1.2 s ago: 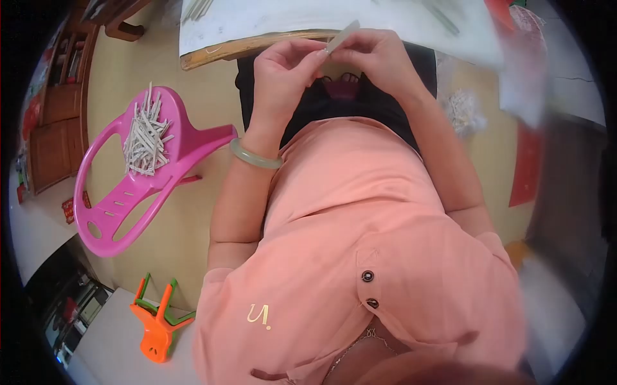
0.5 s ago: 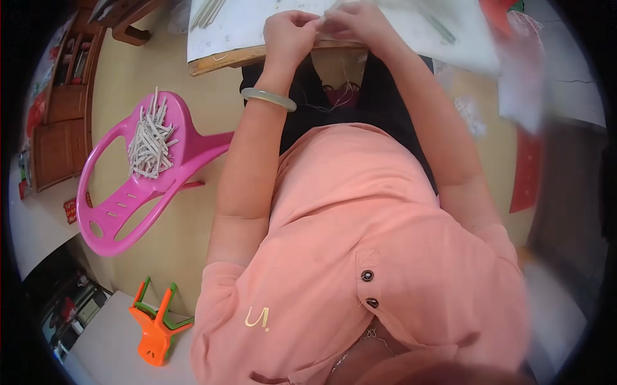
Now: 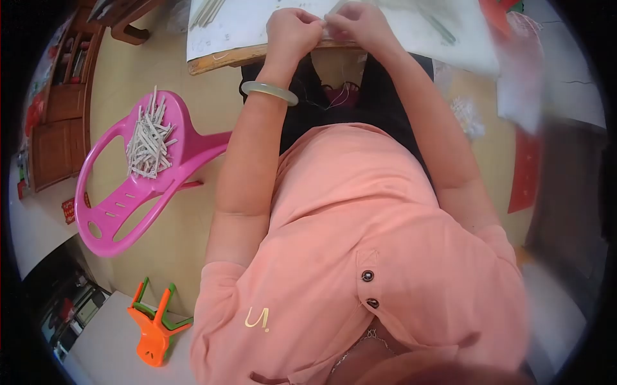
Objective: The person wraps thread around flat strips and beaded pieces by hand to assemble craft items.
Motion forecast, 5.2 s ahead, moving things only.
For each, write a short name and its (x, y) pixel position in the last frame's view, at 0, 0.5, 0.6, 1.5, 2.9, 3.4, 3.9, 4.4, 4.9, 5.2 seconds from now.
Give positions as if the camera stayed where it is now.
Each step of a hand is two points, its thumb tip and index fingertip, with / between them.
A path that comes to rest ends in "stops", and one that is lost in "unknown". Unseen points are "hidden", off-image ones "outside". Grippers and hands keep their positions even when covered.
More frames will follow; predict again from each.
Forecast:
flat strip with white beaded piece: (325, 21) (327, 31) (327, 34) (331, 58) (217, 74) (310, 57) (349, 67) stops
thin white thread with needle: (328, 100) (341, 92) (342, 90) hidden hidden hidden (367, 103) (361, 102) (363, 107) (359, 84)
left hand: (320, 22)/(314, 24) (332, 22)/(317, 24) (332, 22)/(319, 27) (331, 58)/(332, 54) (214, 54)/(219, 54) (295, 49)/(295, 49) (339, 61)/(347, 62) (340, 64)/(342, 60) (341, 66)/(342, 62) (344, 68)/(344, 64)
right hand: (331, 17)/(337, 22) (336, 20)/(339, 14) (338, 21)/(340, 11) (336, 55)/(338, 51) (546, 107)/(540, 100) (498, 68)/(488, 54) (349, 52)/(347, 53) (364, 54)/(369, 46) (359, 76)/(362, 73) (367, 56)/(370, 53)

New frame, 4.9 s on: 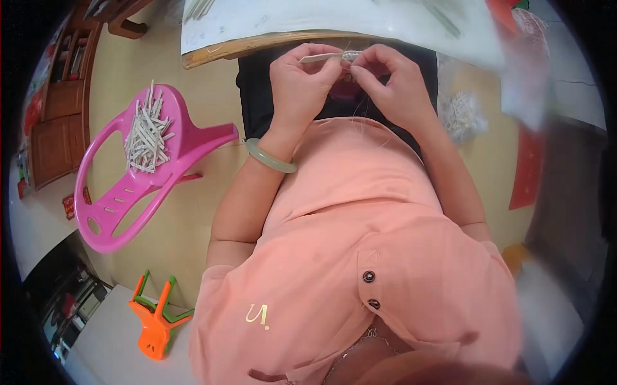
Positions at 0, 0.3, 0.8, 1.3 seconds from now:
thin white thread with needle: (362, 101) (358, 77) (345, 48) (349, 47)
right hand: (358, 69)/(361, 66) (366, 48)/(369, 45) (354, 74)/(355, 74) (349, 80)/(351, 80)

